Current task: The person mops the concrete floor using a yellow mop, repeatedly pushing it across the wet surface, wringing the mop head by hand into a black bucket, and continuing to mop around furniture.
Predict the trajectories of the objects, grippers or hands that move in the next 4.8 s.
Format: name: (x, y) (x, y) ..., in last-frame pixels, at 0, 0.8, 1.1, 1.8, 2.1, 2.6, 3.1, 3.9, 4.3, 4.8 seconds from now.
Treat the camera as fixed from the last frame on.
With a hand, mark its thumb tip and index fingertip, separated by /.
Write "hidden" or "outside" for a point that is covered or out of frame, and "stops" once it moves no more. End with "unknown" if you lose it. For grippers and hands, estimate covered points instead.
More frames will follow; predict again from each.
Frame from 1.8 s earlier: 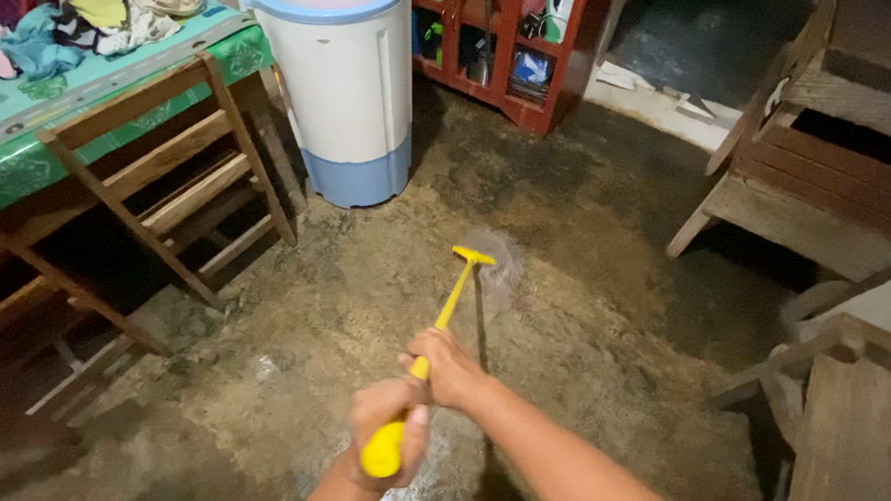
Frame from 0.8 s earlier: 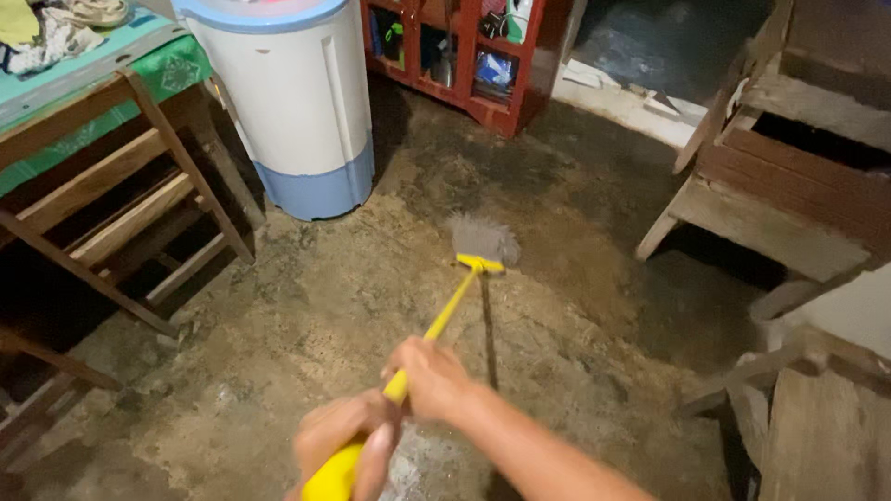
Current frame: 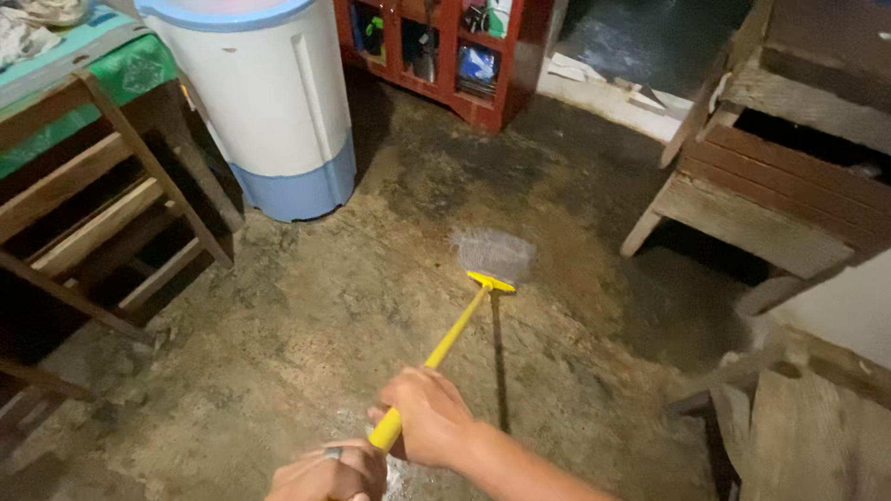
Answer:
yellow mop: (445, 345) (359, 353) (164, 441) outside outside outside outside (160, 354) (261, 268) (245, 265)
left hand: (372, 481)/(358, 491) (249, 497)/outside outside outside outside outside outside outside (198, 377)/(200, 382) (122, 368)/(129, 374)
right hand: (379, 417)/(398, 417) (326, 376)/(339, 354) outside outside outside outside outside (138, 443)/(166, 429) (259, 336)/(272, 328) (218, 347)/(229, 334)

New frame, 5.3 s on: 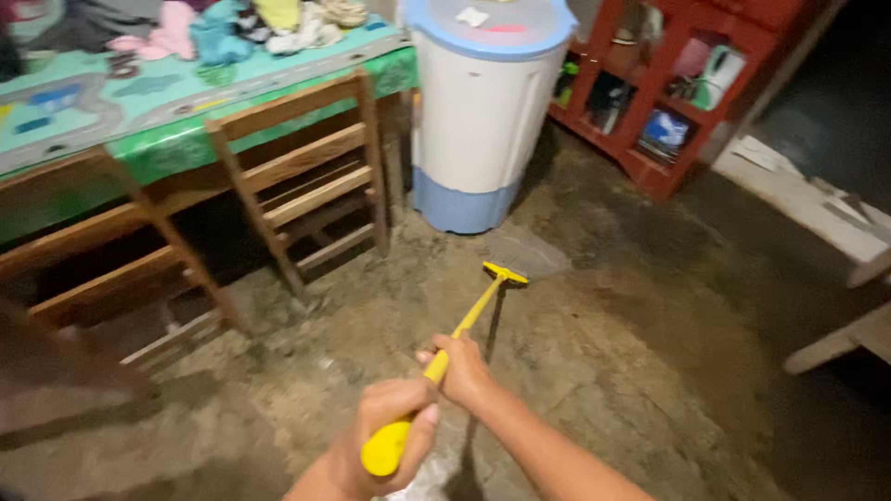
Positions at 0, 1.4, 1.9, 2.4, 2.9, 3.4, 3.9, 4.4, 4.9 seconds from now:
yellow mop: (466, 323) (339, 356) (325, 390) (355, 393) (387, 458) (455, 452) (465, 477) outside (233, 476)
left hand: (430, 415)/(424, 423) (299, 479)/(293, 485) outside outside outside outside outside outside outside
right hand: (421, 358)/(435, 356) (332, 405)/(341, 386) (285, 450)/(283, 435) (308, 435)/(325, 430) (319, 475)/(328, 473) (390, 461)/(399, 455) (403, 458)/(424, 472) outside outside

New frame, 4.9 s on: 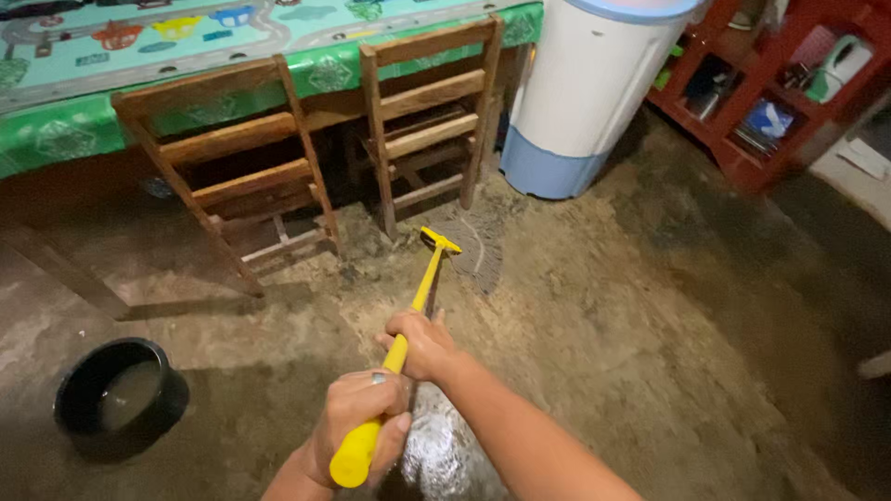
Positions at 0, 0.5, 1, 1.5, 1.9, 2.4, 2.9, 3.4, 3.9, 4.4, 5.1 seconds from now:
yellow mop: (419, 302) (525, 424) (703, 490) outside outside outside outside (373, 403) (398, 434) (501, 401) (623, 343)
left hand: (408, 418)/(387, 418) outside outside outside outside outside outside outside outside (394, 497)/(384, 496) (559, 386)/(537, 387)
right hand: (375, 341)/(389, 343) (416, 423)/(436, 432) (585, 455)/(590, 464) outside outside outside (465, 454)/(476, 473) (303, 418)/(325, 410) (331, 439)/(347, 435) (439, 409)/(450, 414) (549, 358)/(557, 358)

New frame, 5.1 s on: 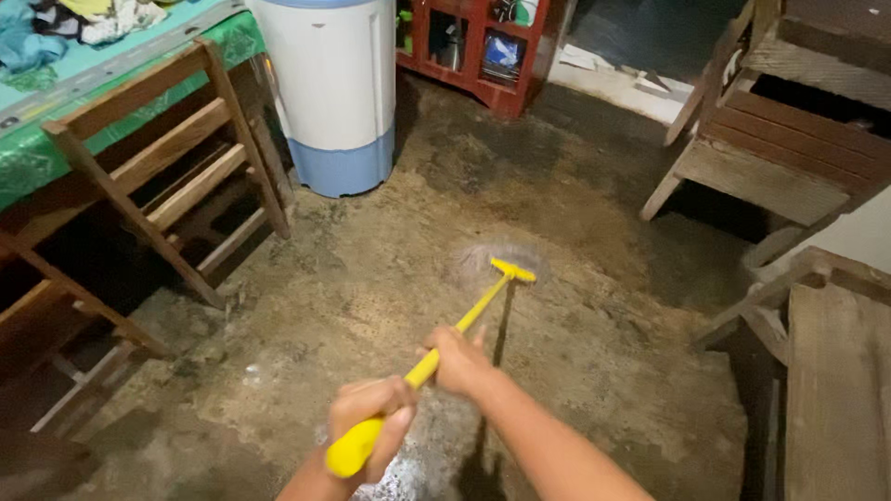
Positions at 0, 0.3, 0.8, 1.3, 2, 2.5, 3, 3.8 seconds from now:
yellow mop: (466, 321) (470, 321) (518, 298) (406, 334) (62, 455) outside (156, 416) outside
left hand: (409, 410)/(390, 423) (375, 417)/(356, 435) (483, 382)/(466, 390) (332, 456)/(312, 473) outside outside outside outside
right hand: (422, 363)/(431, 358) (417, 379)/(425, 371) (467, 330)/(471, 323) (370, 366)/(386, 368) outside outside (148, 461)/(191, 456) outside

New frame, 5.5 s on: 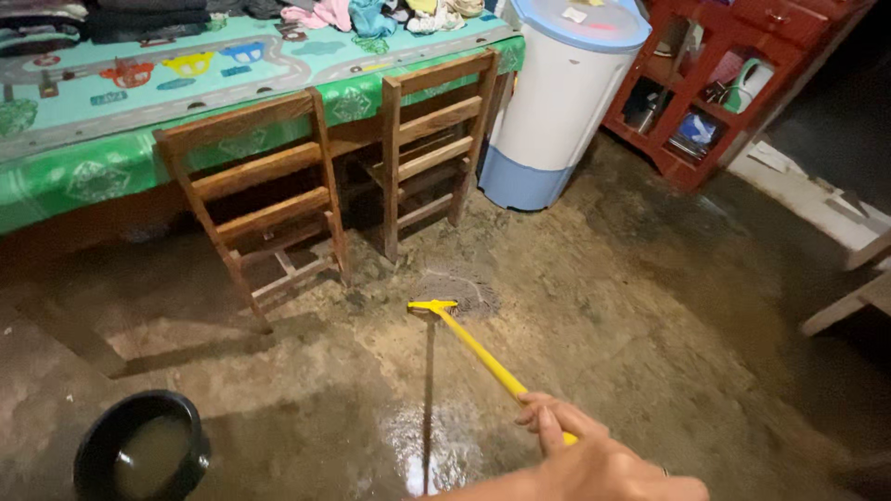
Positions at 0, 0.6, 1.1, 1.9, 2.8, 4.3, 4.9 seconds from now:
yellow mop: (490, 362) (479, 299) (472, 306) outside (396, 434) outside outside
left hand: outside (599, 402)/(582, 395) (555, 428)/(554, 404) outside outside outside outside
right hand: (540, 412)/(530, 420) (500, 334)/(499, 346) (482, 346)/(485, 344) outside outside/(436, 474) outside outside

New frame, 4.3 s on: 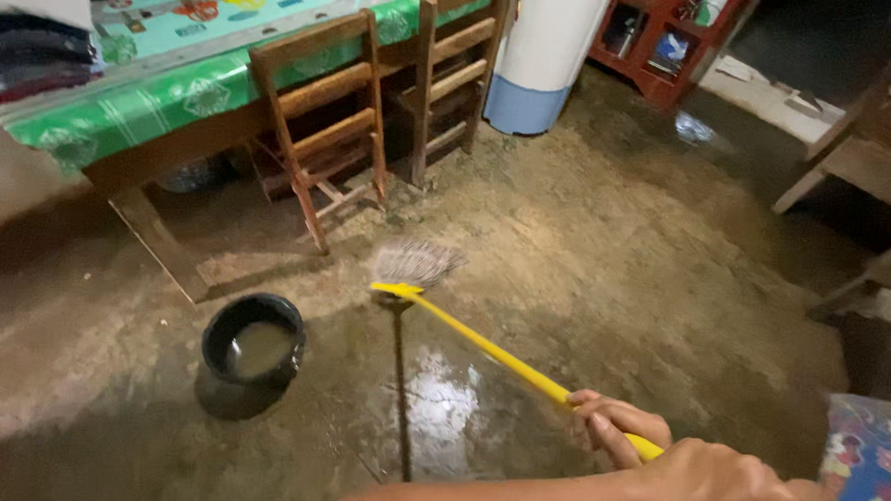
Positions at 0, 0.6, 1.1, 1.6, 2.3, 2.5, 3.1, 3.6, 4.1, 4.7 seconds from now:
yellow mop: (501, 356) (447, 325) (406, 261) (397, 226) (484, 302) (565, 354) (667, 404) (566, 326) (550, 307) (544, 286)
left hand: outside/(795, 487) (588, 454)/(570, 432) (497, 357)/(486, 346) (507, 292)/(491, 291) (598, 430)/(606, 404) outside/(730, 499) outside (539, 398)/(546, 391) (501, 356)/(495, 350) (476, 296)/(467, 296)
right hand: (600, 419)/(591, 437) (473, 373)/(482, 360) (422, 315)/(422, 297) (420, 269)/(426, 263) (500, 351)/(504, 341) (580, 406)/(584, 406) (614, 449)/(612, 424) (501, 379)/(509, 371) (466, 355)/(478, 342) (448, 305)/(456, 299)

